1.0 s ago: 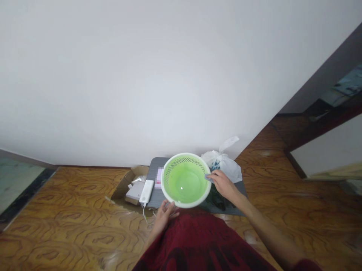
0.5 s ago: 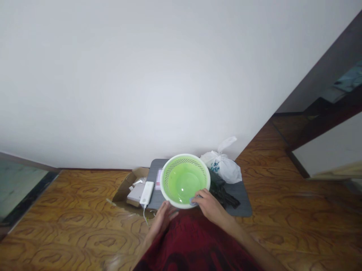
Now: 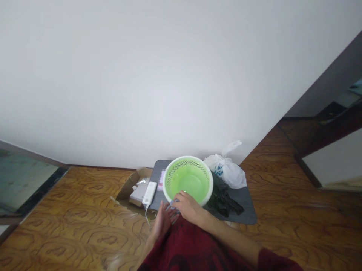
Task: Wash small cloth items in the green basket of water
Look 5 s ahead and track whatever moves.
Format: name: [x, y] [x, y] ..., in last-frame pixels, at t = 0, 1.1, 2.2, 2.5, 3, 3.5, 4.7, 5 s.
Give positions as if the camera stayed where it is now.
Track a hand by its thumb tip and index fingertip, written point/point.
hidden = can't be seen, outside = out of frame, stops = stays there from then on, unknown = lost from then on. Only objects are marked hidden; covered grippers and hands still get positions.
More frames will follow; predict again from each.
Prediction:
small grey cloth: [173, 204] [204, 166] [161, 175] [181, 155] [208, 171] [200, 199] [195, 201] [210, 181]
left hand: [165, 199]/[171, 203] [176, 204]/[178, 198] [177, 204]/[177, 201] stops
right hand: [176, 207]/[174, 208] [208, 166]/[202, 164] [162, 172]/[162, 173] [185, 157]/[180, 157] [213, 174]/[205, 172] [204, 200]/[197, 203] [200, 204]/[195, 206] [215, 184]/[208, 181]

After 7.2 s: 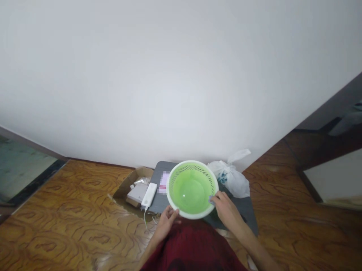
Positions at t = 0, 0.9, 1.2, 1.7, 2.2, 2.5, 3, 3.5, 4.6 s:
small grey cloth: [212, 199] [212, 187] [209, 169] [185, 160] [164, 187] [180, 162] [208, 177] [186, 211] hidden
left hand: [179, 210]/[178, 210] [179, 210]/[178, 209] [178, 209]/[178, 207] [178, 209]/[178, 205] [179, 209]/[179, 205] [179, 210]/[179, 207] [179, 210]/[178, 208] [179, 210]/[178, 207] [170, 177]/[173, 175]
right hand: [217, 202]/[209, 202] [218, 190]/[210, 186] [213, 172]/[208, 169] [188, 162]/[183, 161] [166, 186]/[165, 189] [183, 164]/[180, 165] [213, 177]/[206, 177] [189, 210]/[182, 211] unknown

